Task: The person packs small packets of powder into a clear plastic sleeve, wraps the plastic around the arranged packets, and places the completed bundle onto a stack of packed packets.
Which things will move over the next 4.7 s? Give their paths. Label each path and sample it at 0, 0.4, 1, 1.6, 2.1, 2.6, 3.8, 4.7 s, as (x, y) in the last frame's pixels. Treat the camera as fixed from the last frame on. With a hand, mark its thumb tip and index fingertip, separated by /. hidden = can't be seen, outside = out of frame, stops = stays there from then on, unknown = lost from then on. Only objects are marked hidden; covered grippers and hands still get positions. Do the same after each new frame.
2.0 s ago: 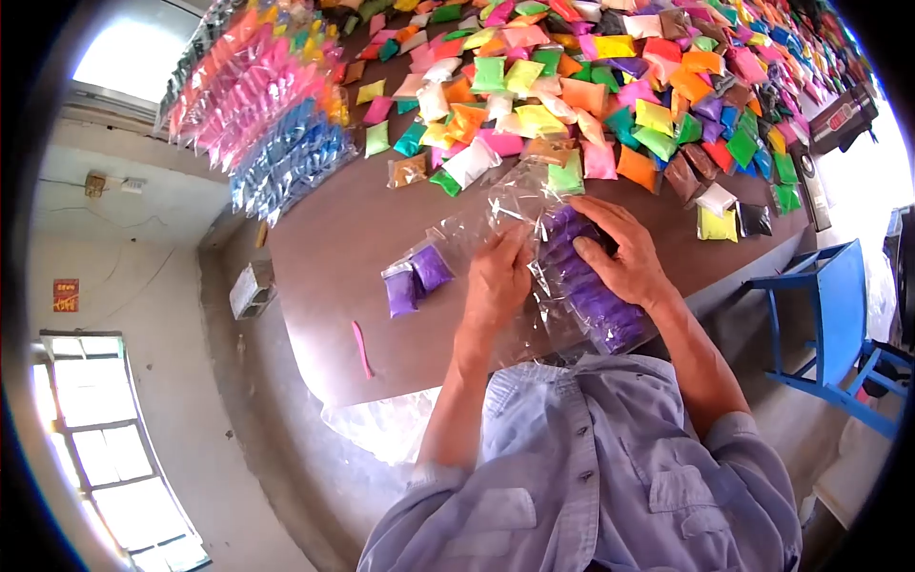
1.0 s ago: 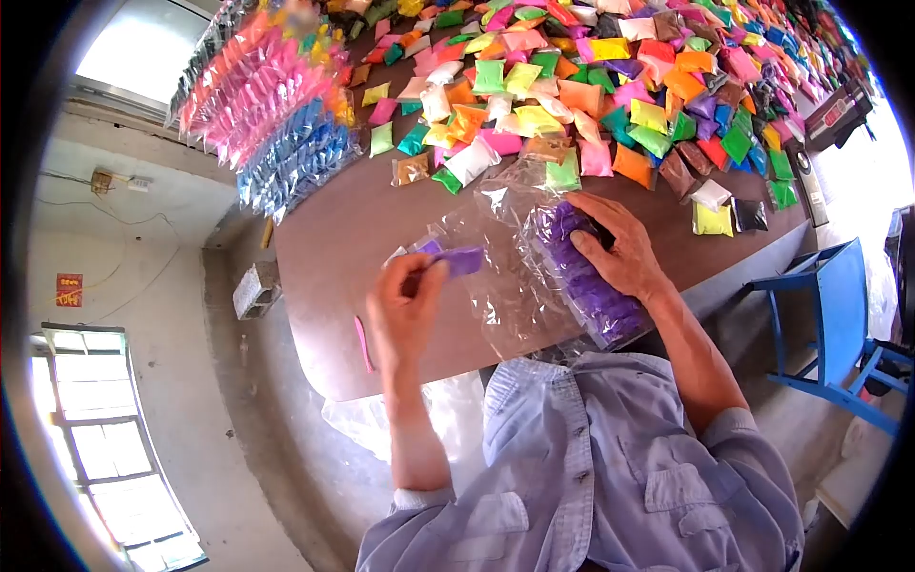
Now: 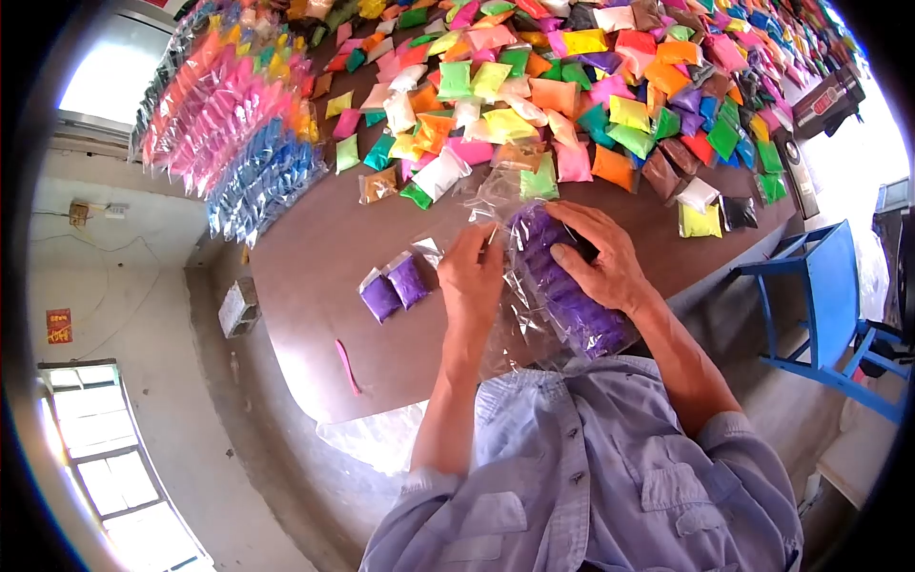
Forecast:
small purple powder packet: (407, 280) (407, 280) (405, 285) (393, 289) (474, 237) (513, 209) hidden hidden
small purple powder packet: (379, 296) (379, 296) (379, 296) (379, 296) (379, 296) (379, 296) (390, 309) (410, 296)
left hand: (494, 239)/(488, 227) (500, 238)/(501, 220) (400, 283)/(380, 268) (383, 295)/(373, 283) (467, 246)/(452, 244) (488, 228)/(482, 216) (384, 311)/(368, 293) (409, 304)/(395, 288)

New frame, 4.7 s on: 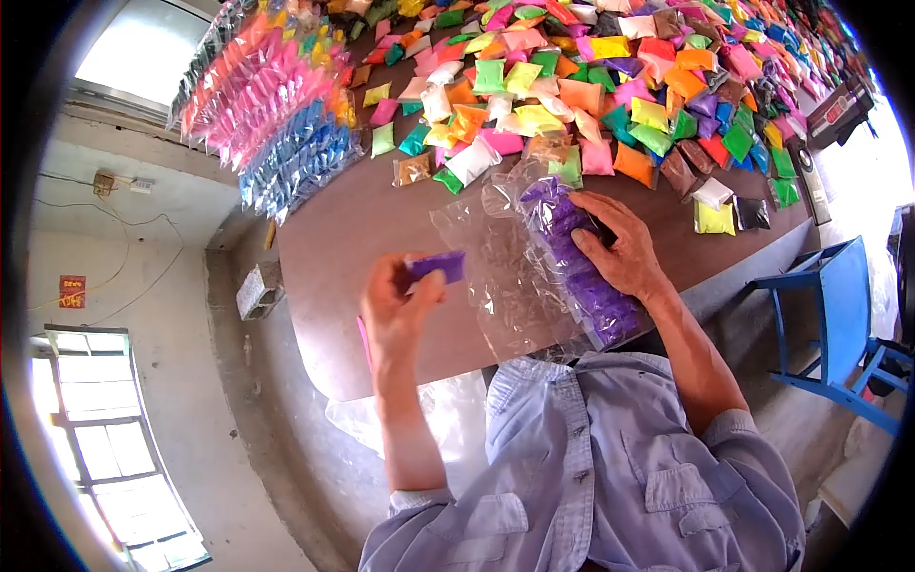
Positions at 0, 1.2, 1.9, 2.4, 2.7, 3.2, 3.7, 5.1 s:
clear plastic sleeve of purple packets: (579, 265) (574, 256) (577, 251) (563, 266) (495, 302) (479, 300) (478, 300) (436, 325)
small purple powder packet: (437, 267) (533, 187) hidden hidden hidden hidden hidden hidden
left hand: (436, 273)/(424, 259) (508, 206)/(502, 190) (515, 189)/(512, 179) (519, 305)/(502, 278) (430, 317)/(416, 292) (466, 264)/(443, 255) (467, 274)/(452, 275) (402, 282)/(389, 287)

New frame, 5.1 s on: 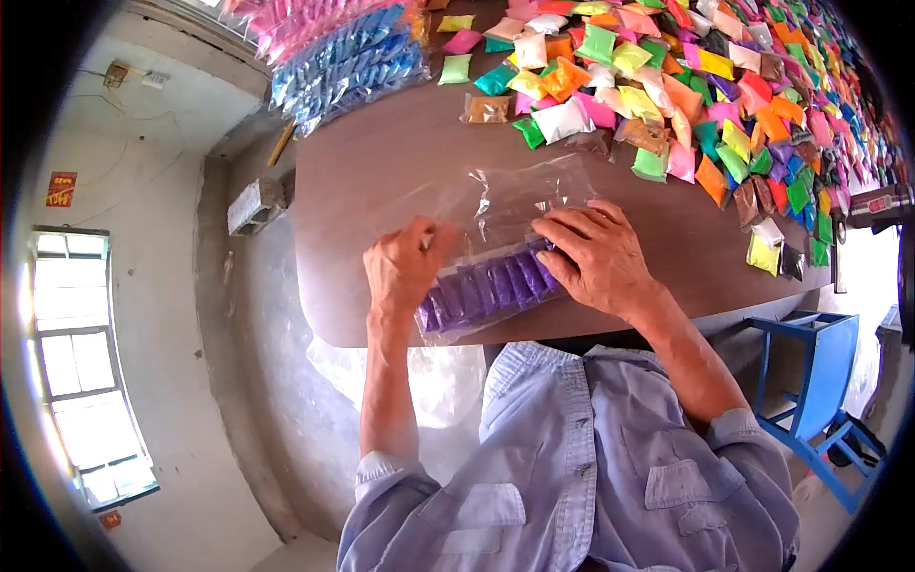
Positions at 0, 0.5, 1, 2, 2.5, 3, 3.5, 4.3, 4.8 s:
clear plastic sleeve of purple packets: (486, 286) (475, 291) (474, 292) (501, 294) (495, 303) (507, 296) stops
left hand: (454, 228)/(434, 231) (417, 245)/(401, 242) (488, 319)/(439, 273) (520, 325)/(483, 269) (489, 335)/(446, 281) (439, 276)/(430, 267) (431, 284)/(428, 282) (385, 256)/(387, 247) (386, 263)/(376, 253)
right hand: (543, 256)/(539, 227) (536, 254)/(532, 226) (510, 258)/(501, 231) (519, 266)/(519, 255) (526, 266)/(531, 258) (545, 237)/(552, 236) (546, 241)/(554, 239) stops

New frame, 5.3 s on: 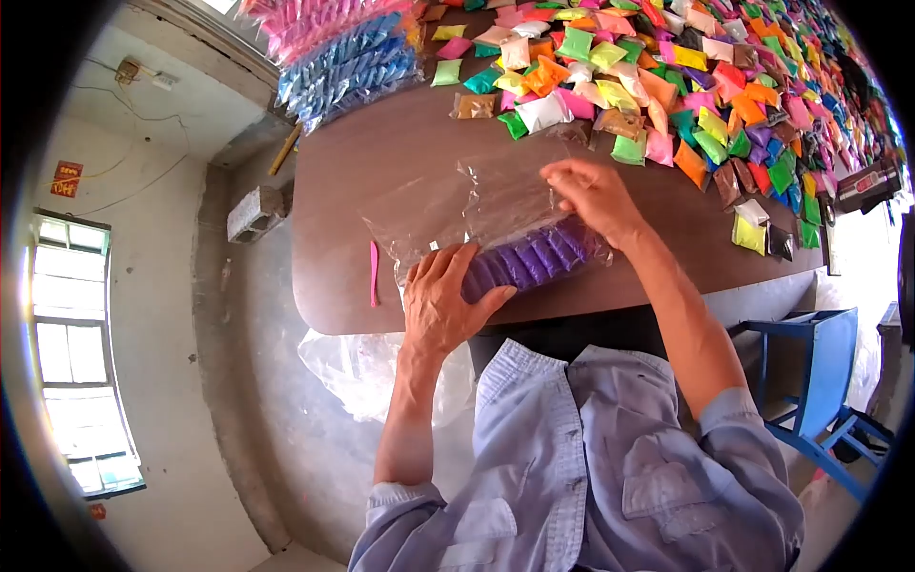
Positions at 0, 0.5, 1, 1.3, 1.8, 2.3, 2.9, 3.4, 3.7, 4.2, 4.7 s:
clear plastic sleeve of purple packets: (522, 262) (510, 267) (516, 277) (515, 275) (501, 251) (504, 228) (492, 224) (478, 231) (478, 243) (474, 247) (494, 243)
left hand: (509, 289)/(471, 246) (509, 300)/(470, 248) (503, 309)/(471, 262) (498, 304)/(470, 265) (484, 253)/(452, 244) (457, 215)/(438, 218) (445, 199)/(431, 199) (452, 263)/(426, 218) (452, 273)/(420, 223) (443, 281)/(404, 231) (516, 273)/(484, 205)
right hand: (551, 175)/(547, 183) (537, 234)/(538, 211) (558, 296)/(547, 240) (554, 292)/(550, 241) (532, 246)/(557, 223) (519, 199)/(536, 172) (516, 182)/(524, 175) (523, 226)/(531, 189) (535, 266)/(527, 202) (544, 259)/(537, 211) (556, 256)/(551, 211)

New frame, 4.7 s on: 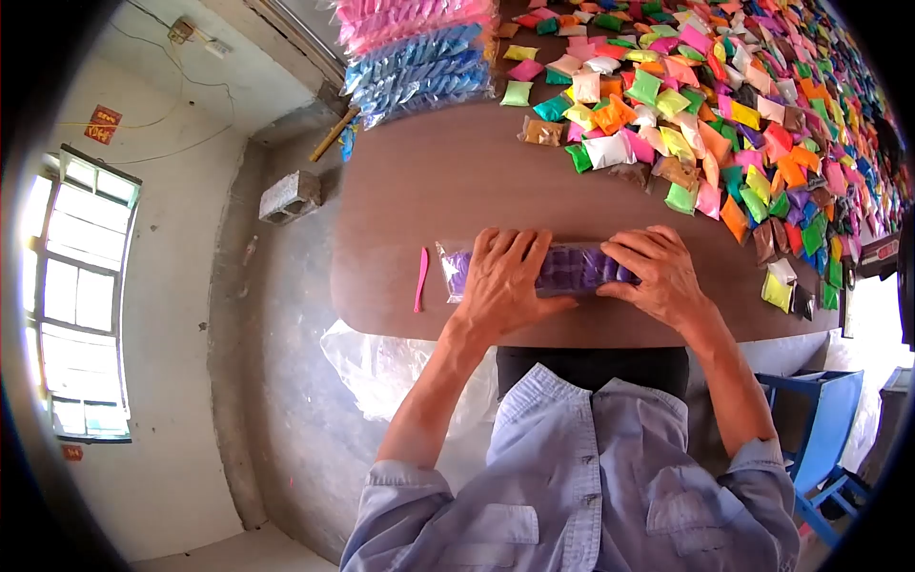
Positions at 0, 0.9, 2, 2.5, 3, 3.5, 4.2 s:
clear plastic sleeve of purple packets: (550, 270) (541, 270) (501, 231) (405, 48) (375, 39) stops
left hand: (566, 302)/(547, 232) (516, 303)/(488, 239) (464, 277)/(410, 220) (388, 273)/(360, 259) (385, 276)/(363, 263) stops
right hand: (605, 291)/(608, 248) (591, 299)/(594, 242) (552, 259)/(547, 198) (443, 64)/(457, 19) (400, 44)/(413, 9) (403, 52)/(414, 17) (405, 49)/(397, 24)

